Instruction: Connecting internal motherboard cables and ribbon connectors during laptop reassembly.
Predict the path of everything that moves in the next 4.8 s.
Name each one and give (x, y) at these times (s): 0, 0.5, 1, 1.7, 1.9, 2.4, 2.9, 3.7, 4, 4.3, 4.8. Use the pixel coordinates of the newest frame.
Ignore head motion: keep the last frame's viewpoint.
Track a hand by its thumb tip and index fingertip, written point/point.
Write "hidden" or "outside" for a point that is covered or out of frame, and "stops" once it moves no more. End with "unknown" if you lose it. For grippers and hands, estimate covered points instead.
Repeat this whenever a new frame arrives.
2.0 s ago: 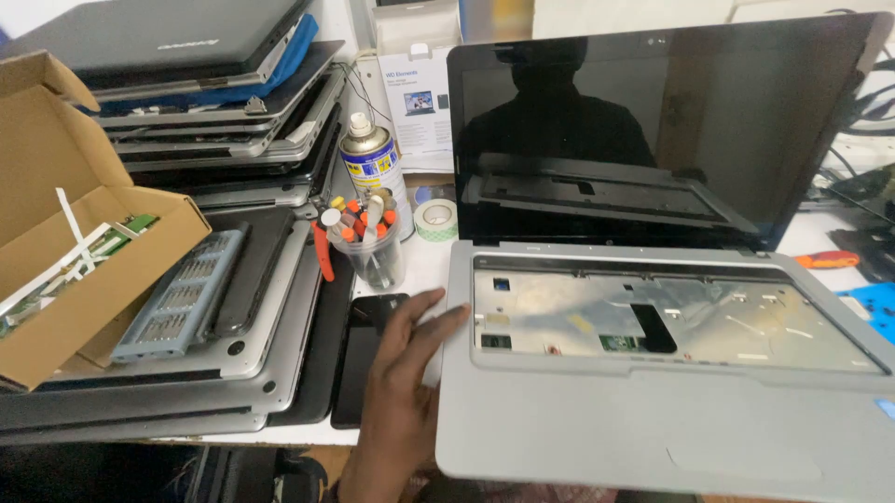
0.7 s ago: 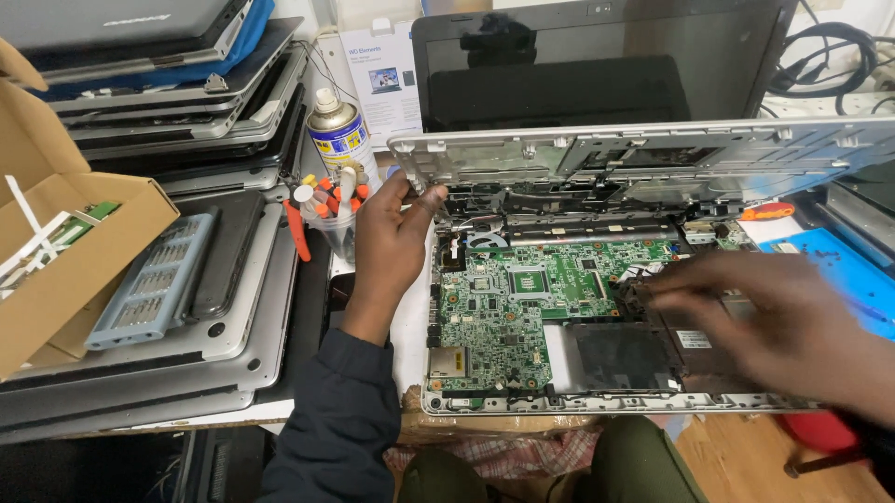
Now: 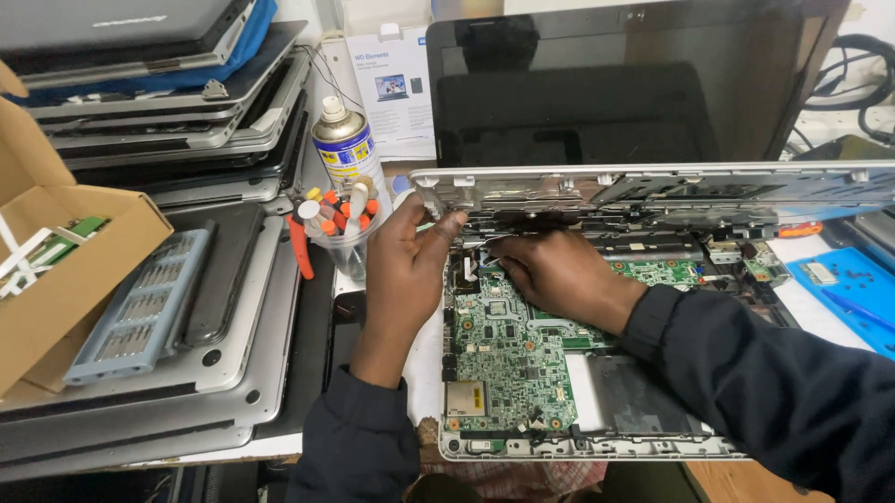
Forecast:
silver laptop palmrest cover: (664, 193) (651, 214) (637, 216) (625, 221) (623, 221) (612, 230) (609, 222) (601, 225) (594, 227) (595, 227) (601, 225)
white ribbon cable with blue tip: (489, 261) (500, 271) (503, 271) (502, 270) (501, 272) (499, 277) (496, 269) (491, 276) stops
left hand: (454, 217)/(452, 205) (447, 235)/(442, 210) (450, 234)/(448, 217) (455, 229)/(457, 221) (454, 227)/(458, 219) (451, 230)/(458, 223) (452, 236)/(458, 228) (449, 231)/(452, 223) stops

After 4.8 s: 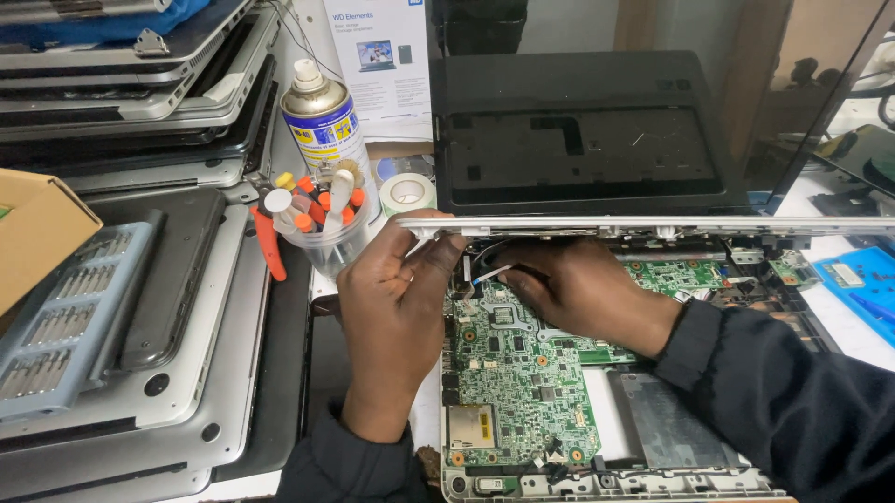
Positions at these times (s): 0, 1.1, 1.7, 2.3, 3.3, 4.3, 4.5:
right hand: (509, 272)/(494, 261) (514, 282)/(487, 280) (511, 281)/(492, 279) (509, 283)/(496, 282) stops

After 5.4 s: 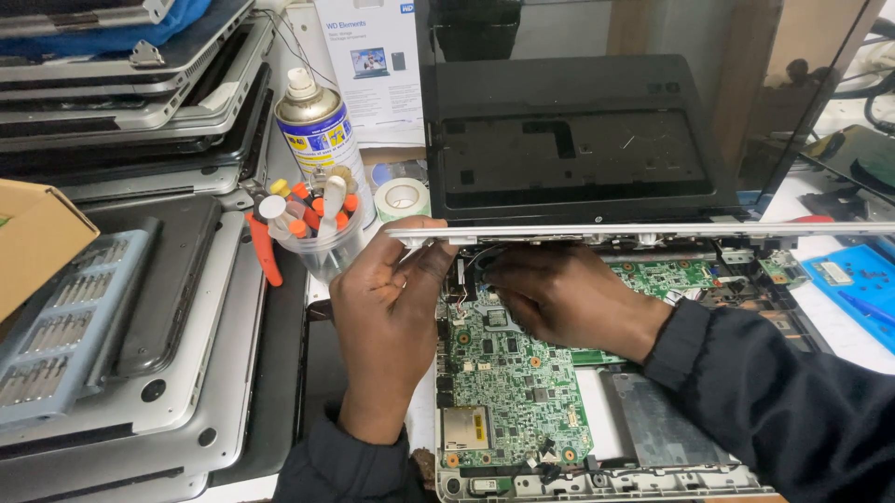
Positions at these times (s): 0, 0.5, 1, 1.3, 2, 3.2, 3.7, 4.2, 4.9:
silver laptop palmrest cover: (643, 232) (645, 232) (654, 234) (654, 234) (667, 242) (701, 240) (718, 240) (718, 241) (723, 248)
left hand: (447, 238)/(446, 232) (448, 238)/(447, 231) (447, 239)/(445, 229) (449, 238)/(447, 229) (450, 244)/(443, 227) (463, 247)/(445, 232) (468, 246)/(449, 230) (460, 246)/(446, 229) (461, 251)/(448, 228)
right hand: (502, 290)/(485, 288) (509, 286)/(486, 287) (503, 285)/(487, 287) (502, 286)/(485, 287) (505, 286)/(484, 280) (503, 282)/(488, 276) (503, 279)/(483, 269) (507, 285)/(487, 275) (508, 285)/(487, 275)

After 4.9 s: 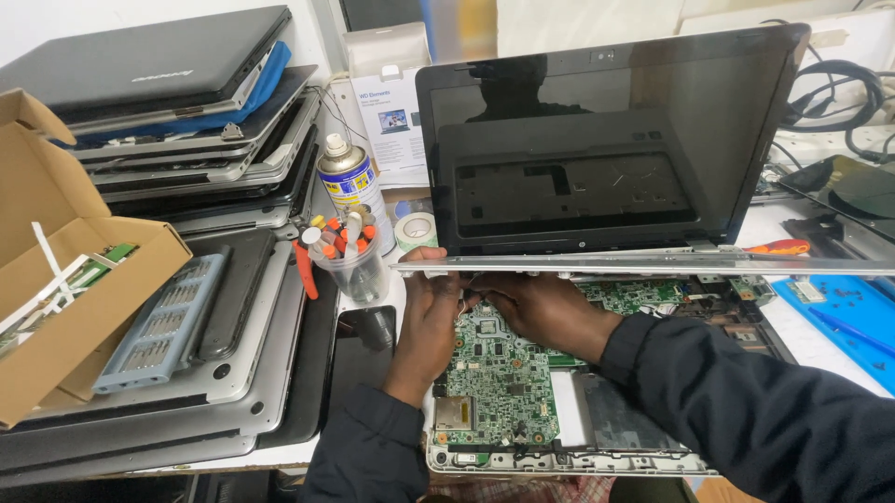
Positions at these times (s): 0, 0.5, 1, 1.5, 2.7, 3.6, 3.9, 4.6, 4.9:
silver laptop palmrest cover: (646, 264) (647, 262) (548, 262) (552, 258) (650, 240) (638, 251) stops
white ribbon cable with blue tip: (478, 296) (479, 297) (493, 292) (517, 283) (517, 283) (465, 305) stops
left hand: (444, 267)/(441, 251) (445, 266)/(439, 250) (391, 315)/(419, 289) (396, 261)/(388, 257) (473, 255)/(470, 244) (458, 260)/(450, 252) stops
right hand: (494, 298)/(478, 290) (495, 297)/(476, 287) (522, 364)/(503, 355) (881, 342)/(870, 336) (680, 351)/(657, 353) (503, 297)/(486, 300) (504, 299)/(489, 301) stops

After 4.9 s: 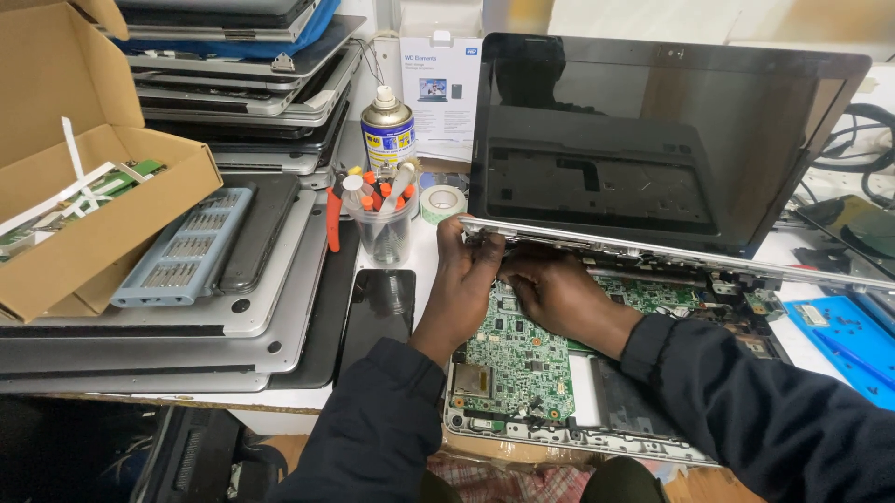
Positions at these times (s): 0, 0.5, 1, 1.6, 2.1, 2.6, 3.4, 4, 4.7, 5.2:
silver laptop palmrest cover: (674, 253) (673, 253) (673, 251) (673, 252) (674, 251) (673, 253) (689, 242) (691, 221) (676, 215) (667, 216)
white ribbon cable with blue tip: (502, 281) (502, 281) (501, 280) (504, 280) (505, 274) (503, 278) (515, 267) (532, 262) (535, 268) (542, 262)
left hand: (494, 235)/(482, 226) (493, 234)/(482, 225) (492, 234)/(480, 226) (491, 234)/(480, 226) (491, 237)/(482, 231) (492, 235)/(482, 228) (493, 227)/(478, 216) (497, 216)/(472, 222) (500, 218)/(466, 222) (503, 214)/(478, 221)
right hand: (516, 285)/(501, 284) (522, 285)/(505, 281) (519, 283)/(503, 281) (522, 279)/(504, 276) (532, 281)/(514, 276) (527, 282)/(508, 276) (541, 282)/(512, 268) (540, 280)/(517, 273) (532, 277)/(515, 273) (527, 274)/(521, 275)

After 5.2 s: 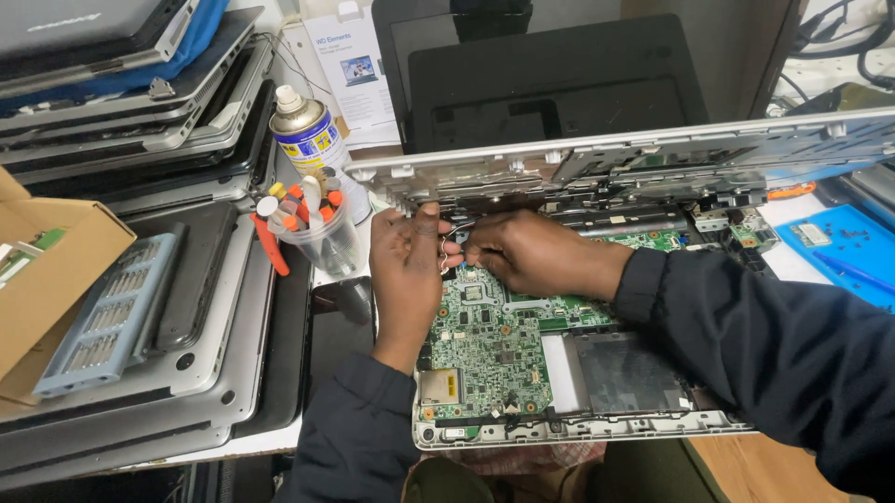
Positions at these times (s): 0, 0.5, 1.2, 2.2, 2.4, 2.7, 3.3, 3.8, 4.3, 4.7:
silver laptop palmrest cover: (615, 168) (619, 178) (607, 182) (600, 182) (599, 180) (596, 179) (592, 181) (589, 181) (591, 182) (596, 179)
left hand: (431, 205)/(415, 215) (435, 214)/(423, 222) (427, 215)/(440, 232) (428, 215)/(447, 237) (425, 215)/(444, 238) (423, 216)/(444, 239) (423, 215)/(443, 240) (422, 215)/(443, 240) (418, 213)/(438, 236) (423, 214)/(390, 205)
right hand: (479, 261)/(474, 262) (489, 264)/(472, 263) (502, 267)/(483, 269) (487, 265)/(476, 267) (481, 263)/(474, 266) stops

